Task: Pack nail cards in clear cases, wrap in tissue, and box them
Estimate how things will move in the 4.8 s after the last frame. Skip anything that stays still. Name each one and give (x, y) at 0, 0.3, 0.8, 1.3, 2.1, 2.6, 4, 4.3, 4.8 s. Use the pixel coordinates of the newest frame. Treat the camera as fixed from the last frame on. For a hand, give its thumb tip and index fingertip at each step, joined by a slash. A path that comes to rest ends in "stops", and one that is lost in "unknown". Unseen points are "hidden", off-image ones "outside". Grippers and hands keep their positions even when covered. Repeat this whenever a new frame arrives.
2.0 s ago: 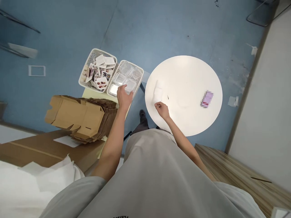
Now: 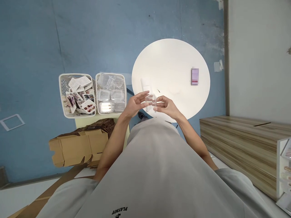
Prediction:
clear plastic hinged case: (151, 101) (153, 101) (139, 96) (122, 90) (142, 90) (172, 93) (170, 105) (166, 102) (171, 104)
card of dark red nails: (88, 106) (88, 106) (88, 106) (89, 107) (91, 96) (163, 96) (170, 105) (165, 102) (171, 104)
left hand: (151, 105)/(150, 92) (143, 105)/(146, 89) (127, 106)/(124, 88) (93, 109)/(84, 105) (96, 98)/(91, 102) (167, 99)/(161, 94) (169, 106)/(164, 98) (167, 106)/(160, 97) (170, 109)/(163, 105)
right hand: (152, 110)/(156, 103) (162, 100)/(158, 99) (137, 96)/(141, 97) (120, 90)/(126, 92) (143, 88)/(144, 91) (175, 93)/(171, 95) (172, 106)/(169, 98) (167, 105)/(169, 95) (174, 107)/(173, 100)

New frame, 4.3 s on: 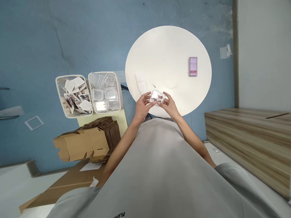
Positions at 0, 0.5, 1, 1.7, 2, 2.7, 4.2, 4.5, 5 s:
clear plastic hinged case: (157, 97) (166, 99) (174, 103) stops
card of dark red nails: (157, 98) (166, 99) (174, 103) stops
white tissue sheet: hidden hidden hidden outside outside outside (176, 88) stops
left hand: (157, 102)/(152, 93) (164, 105)/(157, 100) (158, 123)/(154, 119) (114, 210)/(107, 211) (109, 195)/(106, 191) outside (160, 93)/(159, 93) (156, 93)/(153, 91) (176, 103)/(170, 102)
right hand: (157, 101)/(161, 90) (168, 102)/(169, 95) (176, 105)/(177, 98) (113, 199)/(113, 185) (103, 217)/(108, 199) outside/(121, 195) (190, 81)/(186, 86) (186, 85)/(186, 88) (187, 89)/(190, 91)

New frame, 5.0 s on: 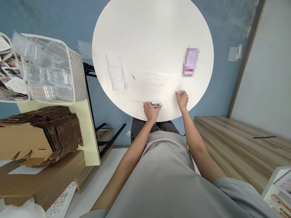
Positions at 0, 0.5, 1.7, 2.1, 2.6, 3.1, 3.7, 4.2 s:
clear plastic hinged case: (156, 105) (146, 99) (150, 98) (150, 99) hidden hidden hidden hidden
card of dark red nails: (156, 105) (146, 100) (150, 98) (150, 99) hidden hidden hidden hidden
white tissue sheet: (158, 88) (161, 95) (164, 95) (164, 96) (166, 98) (163, 94) (158, 96) (159, 96)
left hand: (160, 106)/(153, 104) (145, 98)/(141, 98) (144, 100)/(142, 100) (143, 100)/(141, 99) (155, 102)/(153, 97) (150, 102)/(148, 96) (149, 102)/(145, 100) (153, 101)/(149, 98)
right hand: (176, 92)/(180, 95) (178, 98)/(180, 103) (150, 103)/(149, 91) (149, 104)/(149, 93) (155, 100)/(155, 96) (159, 96)/(159, 99) (158, 97)/(158, 96) (155, 101)/(155, 98)

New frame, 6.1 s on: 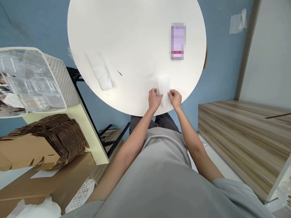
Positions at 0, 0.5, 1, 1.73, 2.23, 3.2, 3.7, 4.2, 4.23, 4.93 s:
white tissue sheet: (164, 91) (139, 94) (99, 73) (96, 69) stops
brown cardboard mailer box: (27, 151) (27, 151) (27, 151) (27, 151) outside outside outside (125, 76) (132, 78) (150, 86)
left hand: (162, 95)/(158, 89) (138, 95)/(137, 93) (98, 78)/(96, 74) (75, 80)/(77, 78) (17, 145)/(20, 141) (30, 160)/(31, 166) (44, 128)/(47, 125) (120, 90)/(122, 89) (123, 90)/(124, 89) (138, 97)/(135, 88)
right hand: (168, 92)/(168, 92) (141, 95)/(146, 94) (100, 70)/(108, 71) (87, 66)/(93, 67) (14, 141)/(22, 139) outside outside/(24, 93) (153, 89)/(158, 91) (158, 90)/(162, 93) (169, 91)/(169, 87)

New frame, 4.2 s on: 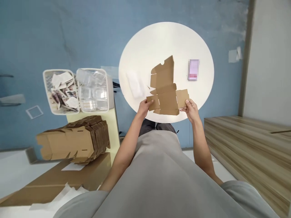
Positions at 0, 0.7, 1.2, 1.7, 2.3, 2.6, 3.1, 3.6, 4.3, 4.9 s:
brown cardboard mailer box: (165, 91) (172, 97) stops
left hand: (154, 99)/(153, 99) (161, 105)/(159, 98) (162, 98)/(161, 95) unknown
right hand: (185, 100)/(184, 102) (186, 102)/(185, 99) (176, 98)/(180, 90) (170, 114)/(176, 96) (173, 111)/(175, 96) (174, 111)/(175, 96) (173, 112)/(174, 96) (172, 112)/(175, 97) (182, 106)/(182, 104) (185, 105)/(185, 106)

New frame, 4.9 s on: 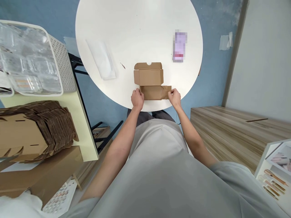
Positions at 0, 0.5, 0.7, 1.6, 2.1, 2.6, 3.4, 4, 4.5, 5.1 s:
white tissue sheet: (100, 59) (100, 59) (100, 59) (100, 59) (102, 61) (101, 68) (141, 80) (144, 90) stops
brown cardboard mailer box: (150, 82) (151, 82) (150, 82) (141, 75) stops
left hand: (141, 93)/(142, 93) (141, 93)/(142, 93) (142, 94)/(141, 93) (122, 82)/(121, 81) (101, 65)/(98, 63) (101, 72)/(103, 73) (135, 80)/(135, 80) (137, 91)/(140, 88) (138, 93)/(140, 86) (143, 93)/(143, 86)
right hand: (168, 92)/(168, 93) (162, 93)/(161, 93) (160, 92)/(161, 93) (152, 83)/(155, 83) (107, 64)/(110, 64) (104, 68)/(115, 68) (145, 77)/(149, 76) (148, 89)/(150, 90) (152, 91)/(152, 89) (144, 90)/(148, 87)

